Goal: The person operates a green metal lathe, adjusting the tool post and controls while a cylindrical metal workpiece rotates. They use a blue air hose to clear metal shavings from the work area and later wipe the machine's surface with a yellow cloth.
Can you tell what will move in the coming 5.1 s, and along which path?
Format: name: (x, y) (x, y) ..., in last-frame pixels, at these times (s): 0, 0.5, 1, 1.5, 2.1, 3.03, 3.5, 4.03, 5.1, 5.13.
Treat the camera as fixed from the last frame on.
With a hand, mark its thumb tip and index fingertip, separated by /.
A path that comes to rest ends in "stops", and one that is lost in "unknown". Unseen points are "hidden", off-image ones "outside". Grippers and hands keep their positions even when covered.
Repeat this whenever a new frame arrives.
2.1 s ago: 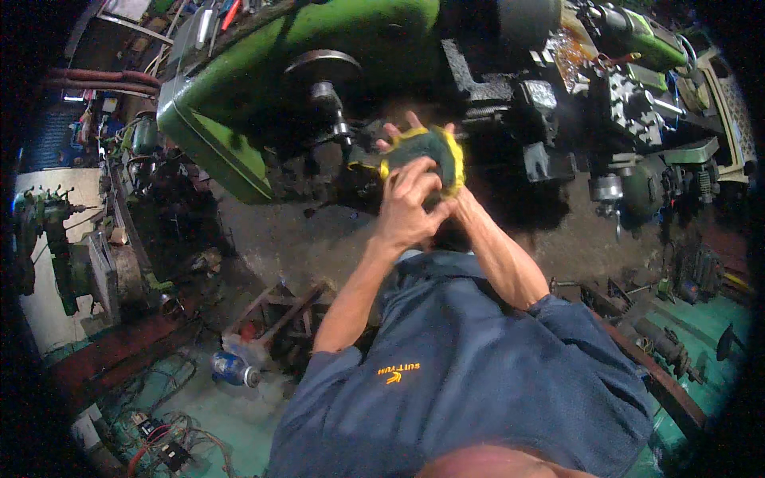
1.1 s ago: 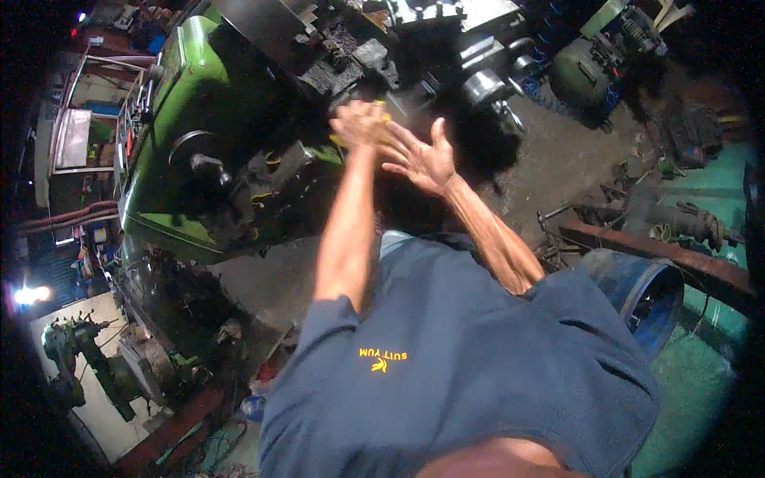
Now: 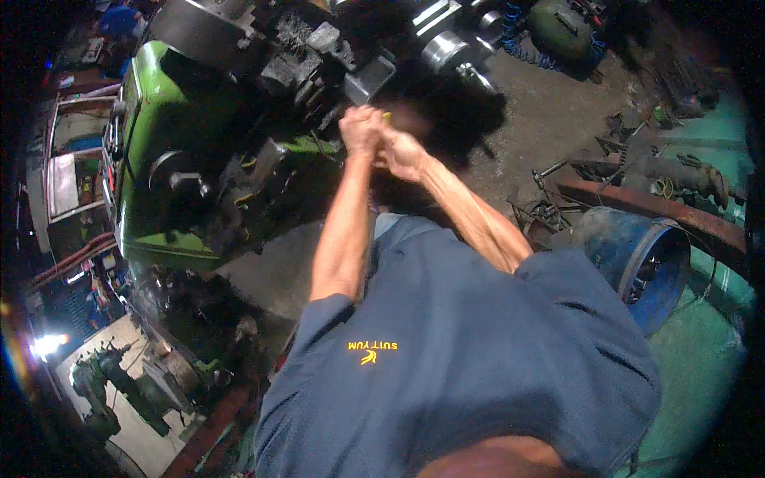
dark cloth with yellow trim: (384, 119) (379, 117) (372, 125) (371, 99) (357, 105) (386, 97) (391, 94) (414, 101) (396, 118) (397, 120)
left hand: (378, 117)/(375, 117) (396, 117)/(394, 107) (373, 114)/(388, 95) (290, 128)/(316, 82) (299, 91)/(290, 82) (358, 100)/(368, 100) (374, 109)/(350, 85) (408, 155)/(388, 110) (395, 117)/(390, 84) (406, 122)/(392, 87)
right hand: (379, 122)/(362, 129) (408, 83)/(380, 77) (403, 91)/(377, 99) (361, 105)/(346, 103) (348, 109)/(349, 104) (369, 103)/(367, 106) (383, 94)/(369, 96) (402, 99)/(391, 106) (417, 116)/(387, 124) (416, 116)/(390, 120)

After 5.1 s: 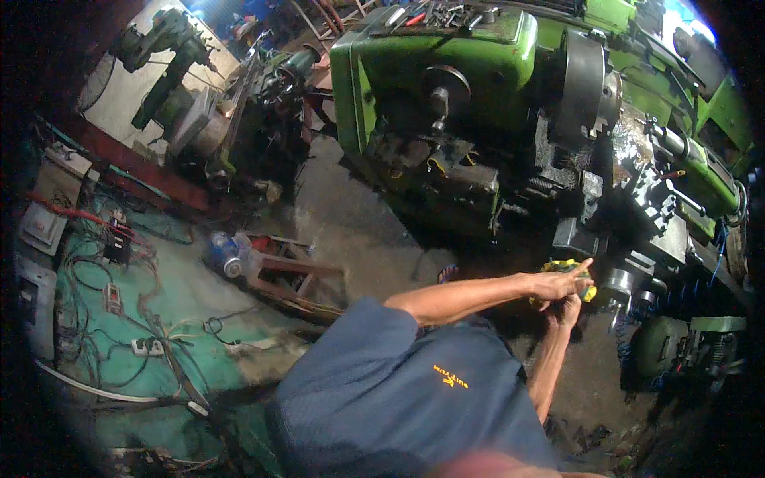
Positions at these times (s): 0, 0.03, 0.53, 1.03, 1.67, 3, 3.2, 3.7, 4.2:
dark cloth with yellow trim: (569, 277) (565, 277) (576, 289) (564, 294) (579, 287) (588, 268) (582, 272) (545, 223) (568, 294)
left hand: (585, 282)/(592, 261) (582, 290)/(589, 263) (594, 291)/(614, 263) (557, 287)/(582, 257) (554, 304)/(581, 279) (552, 260)/(583, 266) (527, 213)/(564, 211) (553, 202)/(547, 215) (571, 282)/(569, 284)
right hand: (578, 291)/(562, 272) (574, 290)/(561, 272) (590, 281)/(581, 270) (573, 281)/(568, 275) (587, 281)/(574, 265) (600, 268)/(588, 257) (607, 269)/(593, 252) (611, 294)/(579, 240) (635, 268)/(631, 242)

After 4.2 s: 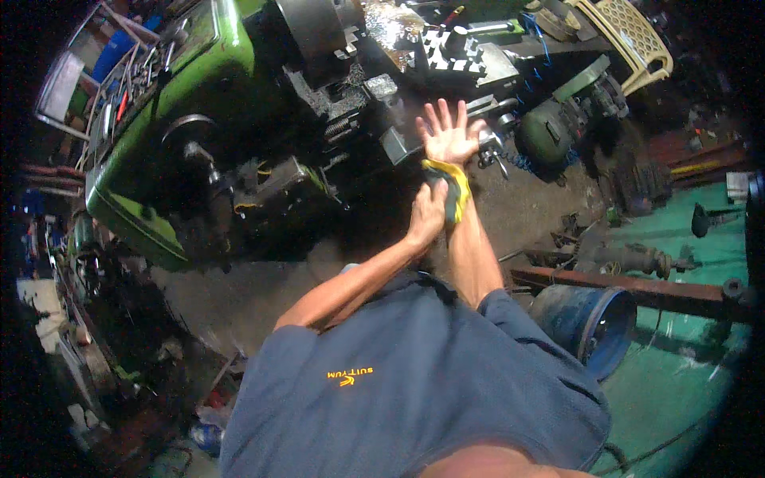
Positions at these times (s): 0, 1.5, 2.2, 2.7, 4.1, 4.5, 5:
dark cloth with yellow trim: (448, 190) (428, 170) (402, 176) (352, 188) (221, 200) stops
left hand: (442, 182)/(440, 181) (374, 228)/(398, 214) (406, 128)/(425, 104) (350, 195)/(354, 168) (350, 359)/(355, 348) (371, 362)/(367, 353) (335, 339)/(337, 335)
right hand: (486, 121)/(462, 101) (444, 158)/(442, 147) (431, 134)/(398, 132) (445, 186)/(422, 180) (467, 275)/(425, 266) (482, 202)/(470, 209) (390, 184)/(388, 183)

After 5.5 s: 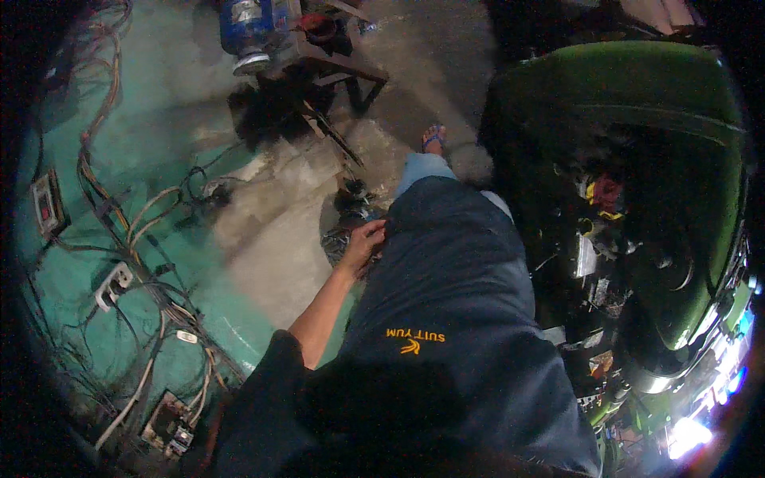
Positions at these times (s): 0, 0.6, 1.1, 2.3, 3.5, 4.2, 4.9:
left hand: (386, 232)/(389, 224) (381, 227)/(385, 217) (387, 241)/(394, 233) (361, 149)/(357, 141) (369, 41)/(368, 40) outside unknown
right hand: (522, 291)/(523, 285) (521, 269)/(521, 267) (515, 259)/(514, 260) (514, 248)/(510, 254) (510, 78)/(513, 84) outside outside

